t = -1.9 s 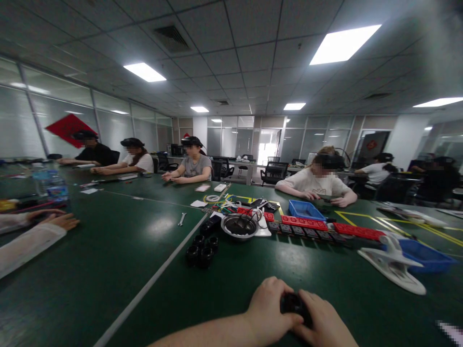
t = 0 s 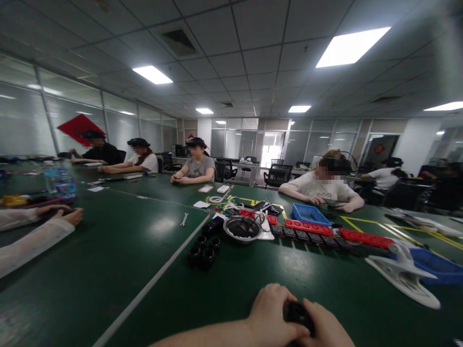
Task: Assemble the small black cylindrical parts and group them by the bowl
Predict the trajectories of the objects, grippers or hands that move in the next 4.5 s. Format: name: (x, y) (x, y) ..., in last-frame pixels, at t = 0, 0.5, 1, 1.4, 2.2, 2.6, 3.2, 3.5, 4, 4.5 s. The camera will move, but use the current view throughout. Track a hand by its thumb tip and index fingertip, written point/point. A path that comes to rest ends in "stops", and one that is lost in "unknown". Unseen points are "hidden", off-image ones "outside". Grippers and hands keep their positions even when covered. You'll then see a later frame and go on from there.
left hand: (309, 339)/(294, 305) (308, 338)/(303, 307) (307, 334)/(302, 305) (309, 339)/(300, 309) (309, 338)/(298, 307) (308, 337)/(302, 307) (308, 338)/(303, 307) (311, 345)/(301, 311) (307, 335)/(302, 307) (309, 340)/(297, 307)
right hand: (299, 330)/(295, 316) (303, 336)/(298, 325) (297, 337)/(291, 309) (299, 335)/(298, 321) (298, 331)/(296, 319) (304, 336)/(295, 316) (304, 337)/(291, 308) (301, 337)/(301, 325) (307, 340)/(294, 315) (297, 335)/(296, 318)

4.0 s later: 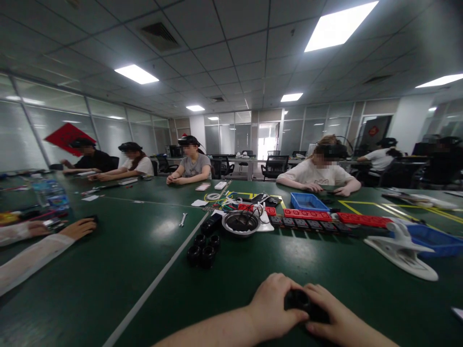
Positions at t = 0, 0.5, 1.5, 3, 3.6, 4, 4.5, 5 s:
left hand: (309, 321)/(303, 295) (312, 326)/(298, 294) (313, 327)/(305, 296) (312, 327)/(306, 297) (311, 323)/(304, 294) (315, 332)/(301, 298) (314, 327)/(307, 297) (312, 325)/(304, 295)
right hand: (310, 326)/(296, 302) (300, 321)/(299, 305) (310, 326)/(298, 308) unknown

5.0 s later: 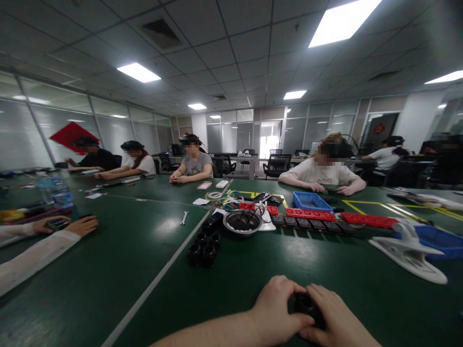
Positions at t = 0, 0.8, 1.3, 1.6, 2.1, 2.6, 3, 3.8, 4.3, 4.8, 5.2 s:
right hand: (305, 328)/(299, 303) (309, 328)/(299, 304) (303, 318)/(300, 306) (309, 323)/(299, 304) (302, 321)/(299, 305) (306, 323)/(301, 307) (312, 330)/(298, 305) (314, 328)/(304, 312) (305, 330)/(297, 299) (303, 321)/(301, 308) (311, 326)/(301, 309)

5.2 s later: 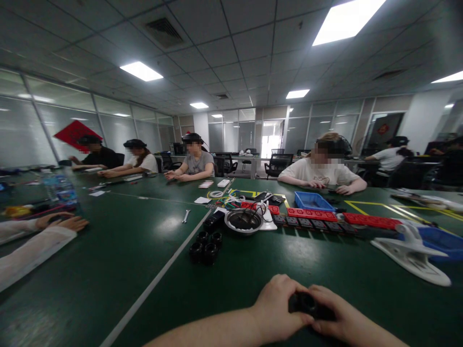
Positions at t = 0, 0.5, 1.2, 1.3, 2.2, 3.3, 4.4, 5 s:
left hand: (315, 326)/(308, 297) (317, 330)/(303, 297) (315, 326)/(303, 295) (314, 326)/(304, 296) (318, 333)/(309, 301) (317, 332)/(305, 298) (318, 337)/(305, 300) (320, 338)/(306, 302)
right hand: (312, 325)/(302, 308) (306, 322)/(300, 301) (304, 321)/(300, 302) (308, 325)/(299, 302) (314, 330)/(302, 312) (305, 331)/(301, 306) (307, 327)/(300, 310) (305, 327)/(304, 313)

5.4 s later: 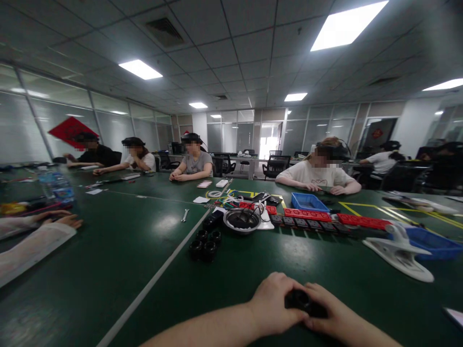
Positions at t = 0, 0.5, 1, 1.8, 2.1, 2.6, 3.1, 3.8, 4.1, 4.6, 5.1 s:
left hand: (311, 322)/(305, 294) (310, 321)/(300, 291) (310, 325)/(306, 293) (305, 315)/(307, 294) (301, 309)/(303, 290) (306, 316)/(305, 293) (306, 314)/(305, 292) (308, 317)/(304, 289) (307, 315)/(299, 288) (310, 320)/(299, 292) (308, 321)/(303, 292)
right hand: (304, 321)/(293, 299) (296, 320)/(293, 299) (306, 322)/(291, 302) (302, 319)/(302, 306) (298, 319)/(297, 296) (300, 321)/(300, 300) (305, 322)/(301, 306) (301, 316)/(295, 301) (297, 311)/(292, 292) (297, 312)/(296, 301) (302, 318)/(296, 304)

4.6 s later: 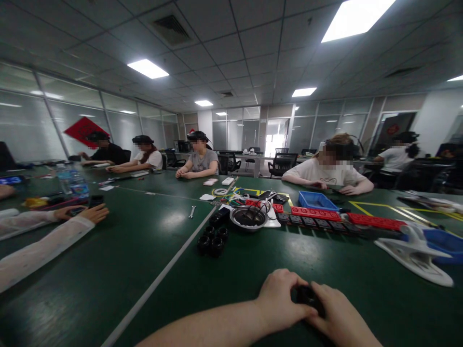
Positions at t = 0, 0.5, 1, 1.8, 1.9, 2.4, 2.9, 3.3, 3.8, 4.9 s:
left hand: (319, 319)/(307, 291) (317, 319)/(312, 291) (314, 312)/(312, 286) (313, 313)/(315, 292) (314, 314)/(314, 293) (311, 310)/(310, 291) (310, 307)/(311, 291) (312, 312)/(313, 292) stops
right hand: (306, 310)/(304, 299) (311, 316)/(304, 302) (308, 315)/(301, 295) (312, 323)/(306, 301) (311, 320)/(310, 305) (308, 319)/(304, 297) (302, 312)/(307, 298) (315, 321)/(310, 302) (308, 319)/(305, 297) (305, 316)/(311, 303)

